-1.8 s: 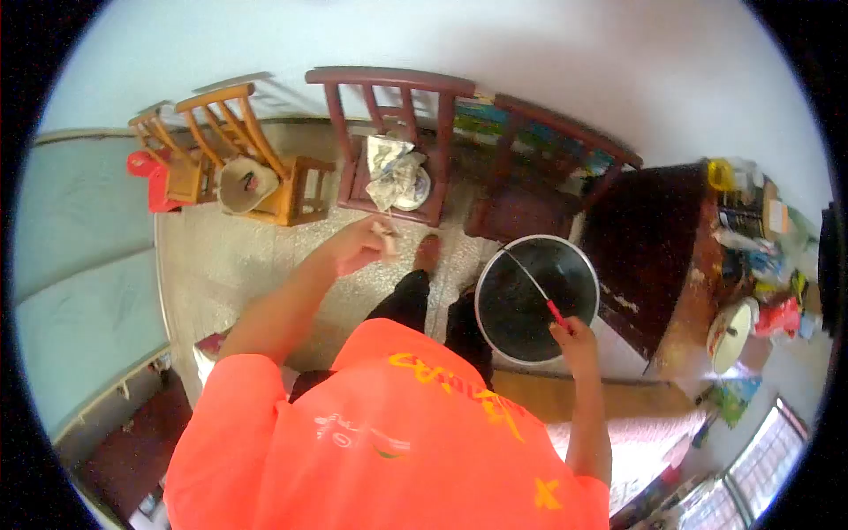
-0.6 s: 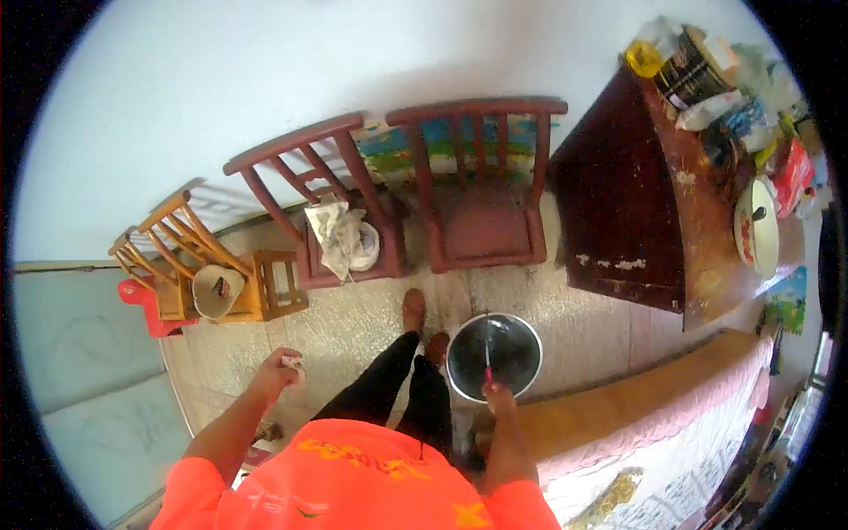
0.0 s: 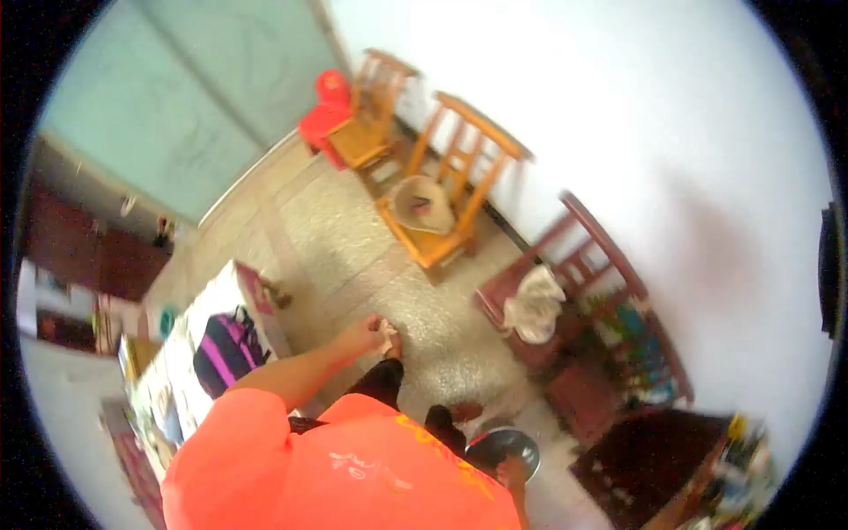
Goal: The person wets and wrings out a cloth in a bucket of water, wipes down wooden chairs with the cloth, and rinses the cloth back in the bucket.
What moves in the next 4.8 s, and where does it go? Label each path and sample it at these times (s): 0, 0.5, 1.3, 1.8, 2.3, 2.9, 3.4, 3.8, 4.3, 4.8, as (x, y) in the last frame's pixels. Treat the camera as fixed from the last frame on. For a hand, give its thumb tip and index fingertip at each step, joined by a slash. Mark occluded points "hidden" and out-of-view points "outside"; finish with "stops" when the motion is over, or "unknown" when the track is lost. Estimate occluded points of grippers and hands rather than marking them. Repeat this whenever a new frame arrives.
crumpled white tissue: (387, 335) (264, 291) (192, 231) (155, 226) (134, 267) (142, 312) hidden hidden hidden hidden
left hand: (384, 338)/(386, 325) (262, 293)/(263, 282) (192, 231)/(193, 230) (157, 225)/(160, 228) (130, 267)/(134, 271) (161, 273)/(164, 275) (176, 240)/(181, 242) (232, 192)/(237, 192) (252, 194)/(258, 198) (325, 205)/(332, 207)
right hand: (500, 463)/(502, 464) (481, 352)/(484, 351) (242, 175)/(241, 176) (156, 222)/(150, 226) (135, 264)/(135, 269) (142, 310)/(141, 313) (180, 275)/(181, 275) (202, 268)/(205, 269) (232, 275)/(237, 278) (278, 332)/(285, 333)

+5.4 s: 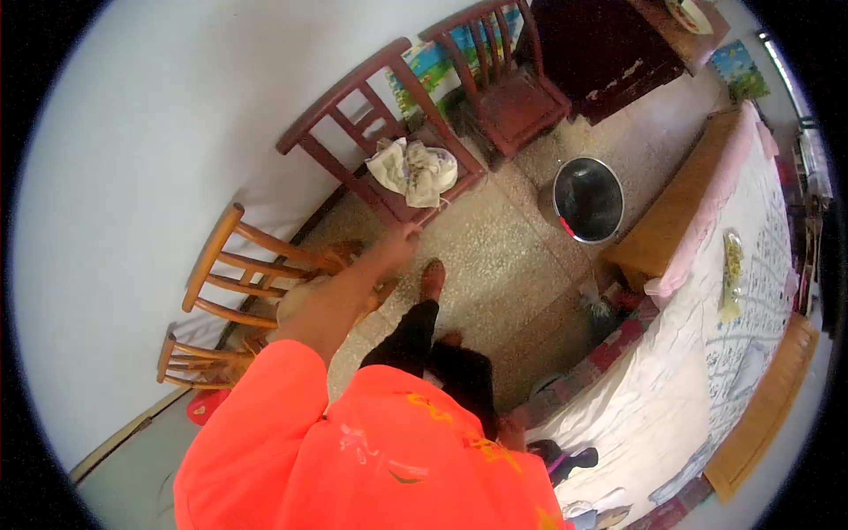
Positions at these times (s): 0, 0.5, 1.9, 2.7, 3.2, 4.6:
left hand: (419, 245)/(417, 231) (455, 245)/(450, 239) (566, 200)/(561, 207) (566, 210)/(569, 216) (572, 202)/(563, 211) (576, 189)/(573, 195)
right hand: (497, 422)/(495, 417) (554, 339)/(556, 333) (565, 211)/(566, 208) (574, 208)/(572, 213) (578, 210)/(579, 207) (551, 205)/(547, 207)

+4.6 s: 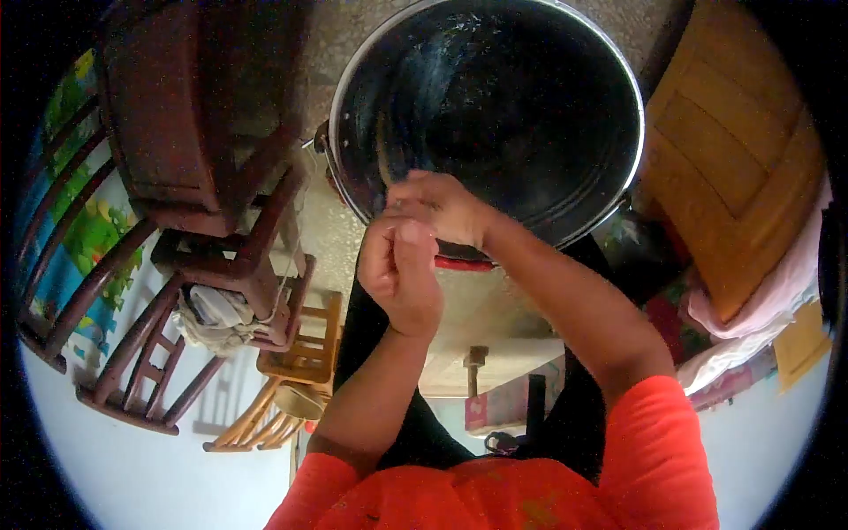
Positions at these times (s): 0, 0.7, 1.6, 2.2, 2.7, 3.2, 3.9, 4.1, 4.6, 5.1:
blue-grey cloth with yellow stripe: (404, 148) hidden (509, 200) (487, 100) (458, 199) (482, 126) (492, 205) (515, 209) (489, 182) (498, 184)
left hand: (404, 225)/(413, 237) (311, 209)/(342, 210) (378, 190)/(406, 196) (444, 176)/(466, 172) (446, 177)/(458, 176) (454, 166)/(457, 156) (457, 175)/(487, 175) (476, 201)/(517, 196) (493, 206)/(515, 207) (534, 220)/(516, 196)
right hand: (402, 206)/(400, 204) (490, 25)/(486, 27) (559, 243)/(547, 232) (490, 100)/(494, 97) (452, 266)/(463, 253) (495, 75)/(508, 68) (508, 138)/(493, 132) (509, 109)/(477, 115) (463, 113)/(446, 104) (465, 113)/(481, 133)

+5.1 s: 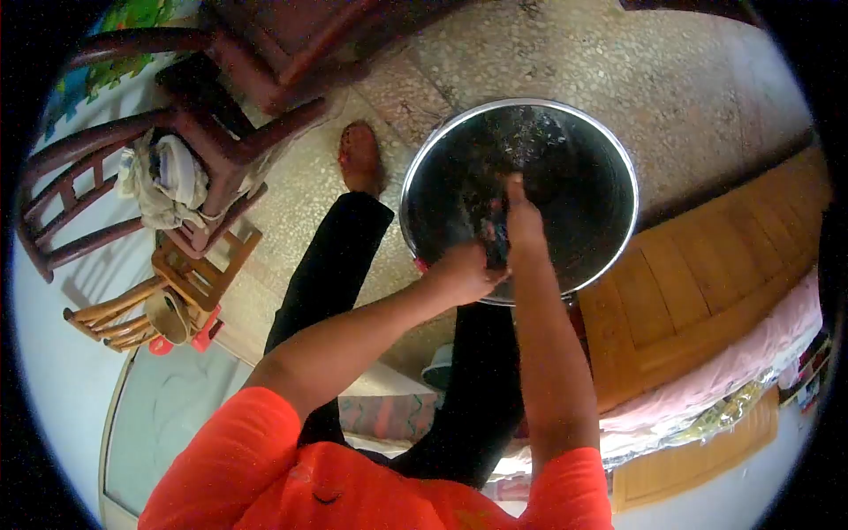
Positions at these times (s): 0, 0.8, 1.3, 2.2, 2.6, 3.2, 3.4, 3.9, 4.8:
blue-grey cloth with yellow stripe: (494, 236) (508, 246) (479, 257) (347, 325) hidden hidden hidden hidden hidden
dark red wooden chair with vertical spindles: (272, 40) (272, 40) (272, 40) (272, 40) outside outside outside outside outside
left hand: (505, 275)/(499, 251) (522, 287)/(514, 291) (502, 296)/(506, 272) (281, 340)/(302, 311) unknown
right hand: (512, 175)/(504, 193) (514, 191)/(502, 192) (503, 221)/(505, 207) (393, 324)/(410, 268) unknown

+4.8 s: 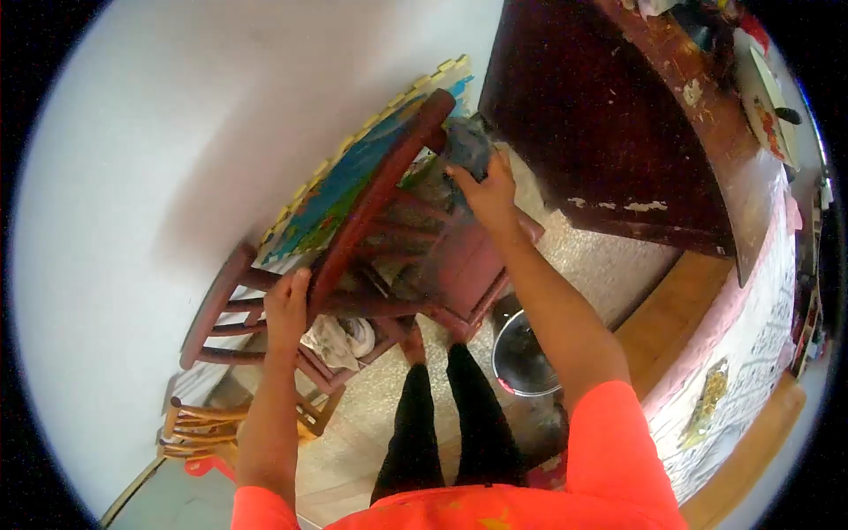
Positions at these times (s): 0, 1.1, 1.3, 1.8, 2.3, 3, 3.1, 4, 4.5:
blue-grey cloth with yellow stripe: (468, 150) (464, 222) (386, 217) (444, 220) (352, 248) (414, 280) (363, 284) (392, 291) (411, 294)
dark red wooden chair with vertical spindles: (431, 238) (412, 242) (418, 234) (405, 244) (410, 237) stops
left hand: (302, 270)/(307, 278) (296, 247)/(300, 270) (299, 246)/(301, 270) (302, 247)/(303, 267) (301, 246)/(307, 265) (303, 243)/(310, 264) (301, 244)/(308, 265) (297, 237)/(313, 248) (298, 240)/(327, 245)
right hand: (453, 170)/(477, 143) (446, 231)/(449, 219) (380, 237)/(390, 206) (442, 231)/(444, 219) (359, 269)/(364, 246) (395, 288)/(399, 275) (364, 300)/(365, 287) (364, 315)/(369, 290) (399, 308)/(409, 295)

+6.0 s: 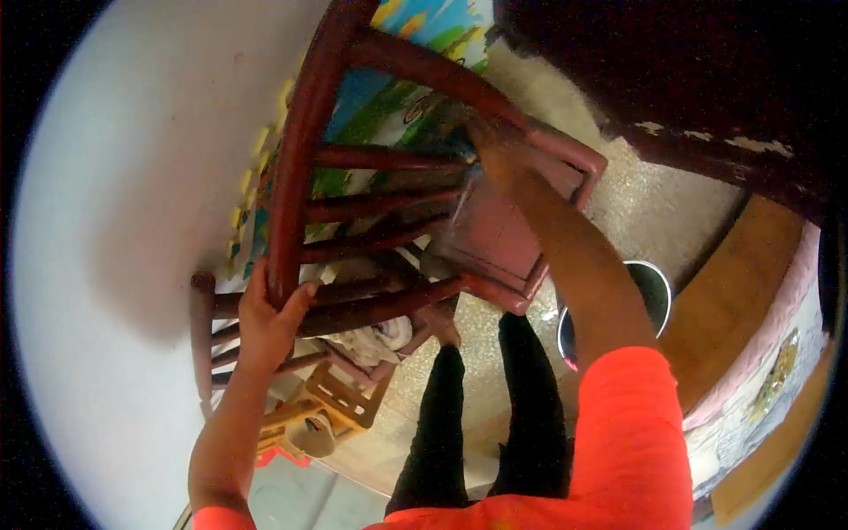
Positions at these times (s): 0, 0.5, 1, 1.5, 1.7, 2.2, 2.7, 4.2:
blue-grey cloth with yellow stripe: (460, 140) (496, 153) (481, 128) (498, 189) (482, 184) (476, 187) (522, 126) (551, 194)
dark red wooden chair with vertical spindles: (437, 199) (420, 205) (405, 215) (399, 218) (409, 220) (435, 207) (444, 196) (430, 218)
right hand: (482, 148)/(469, 123) (505, 184)/(515, 161) (479, 155)/(483, 133) (503, 227)/(506, 207) (471, 210)/(485, 192) (483, 219)/(483, 208) (542, 144)/(545, 112) (559, 226)/(562, 197)

